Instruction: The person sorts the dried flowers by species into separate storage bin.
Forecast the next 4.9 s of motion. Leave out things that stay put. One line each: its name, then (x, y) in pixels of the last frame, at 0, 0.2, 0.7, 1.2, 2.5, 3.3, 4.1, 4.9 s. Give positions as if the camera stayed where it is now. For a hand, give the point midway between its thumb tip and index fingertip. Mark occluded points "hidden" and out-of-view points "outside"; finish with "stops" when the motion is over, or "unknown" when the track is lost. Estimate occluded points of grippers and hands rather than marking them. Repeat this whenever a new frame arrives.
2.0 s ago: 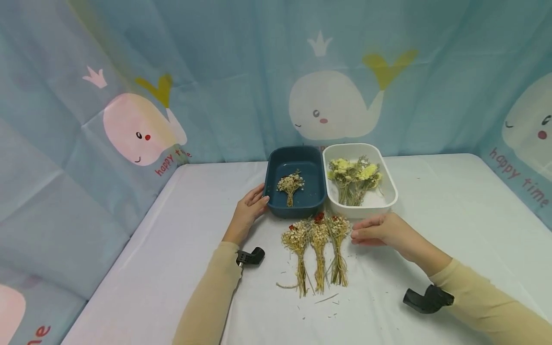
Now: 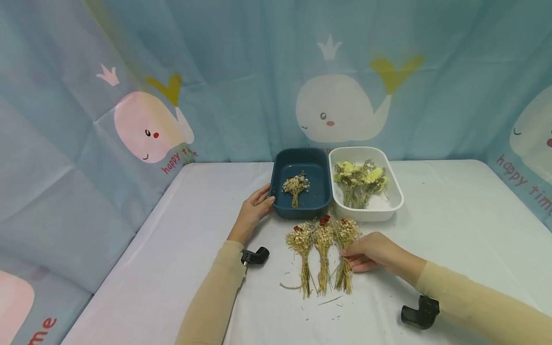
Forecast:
dried flower bouquet with red bloom: (346, 252) (348, 253) (354, 258) (351, 238) (311, 178) (303, 177) (298, 185) (297, 184)
right hand: (334, 257) (336, 259) (344, 266) (339, 244) (302, 182) (295, 181) (289, 190) (299, 190)

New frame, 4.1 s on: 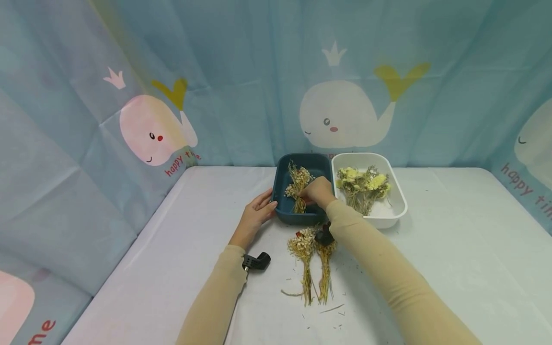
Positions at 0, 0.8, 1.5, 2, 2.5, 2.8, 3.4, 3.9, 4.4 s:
right hand: (291, 195) (301, 194) (320, 225) (325, 241) (324, 256) (322, 260) (316, 265) stops

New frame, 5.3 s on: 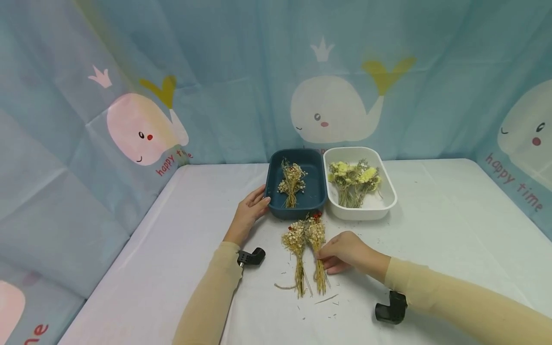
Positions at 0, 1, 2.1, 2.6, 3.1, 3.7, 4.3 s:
dried flower bouquet with red bloom: (317, 252) (323, 253) (331, 254) (336, 256) (336, 253) (320, 214) (309, 194)
right hand: (309, 260) (315, 261) (324, 261) (328, 264) (327, 262) (311, 223) (300, 198)

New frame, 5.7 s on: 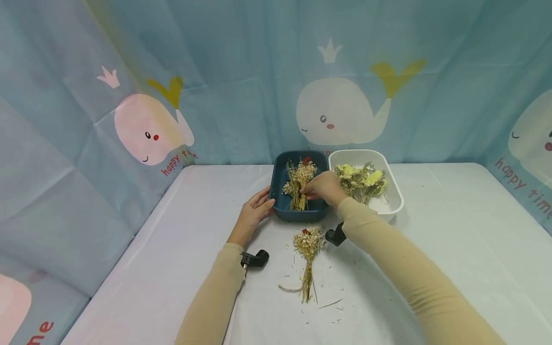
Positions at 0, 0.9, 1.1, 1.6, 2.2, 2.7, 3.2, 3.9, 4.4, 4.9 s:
right hand: (294, 190) (298, 193) (300, 193) (307, 207) (310, 240) (312, 258) (304, 267) (298, 266) (300, 265) (304, 264)

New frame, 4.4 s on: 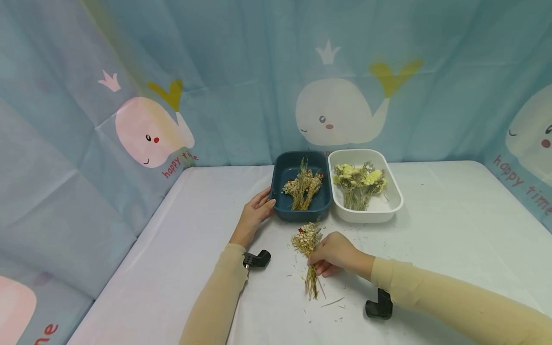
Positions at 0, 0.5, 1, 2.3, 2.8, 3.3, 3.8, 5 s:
dried flower bouquet with red bloom: (310, 259) (313, 258) (314, 261) (316, 234) (311, 209) (300, 188) (294, 182) (295, 190)
right hand: (301, 265) (306, 263) (306, 267) (308, 242) (303, 217) (291, 189) (286, 181) (288, 191)

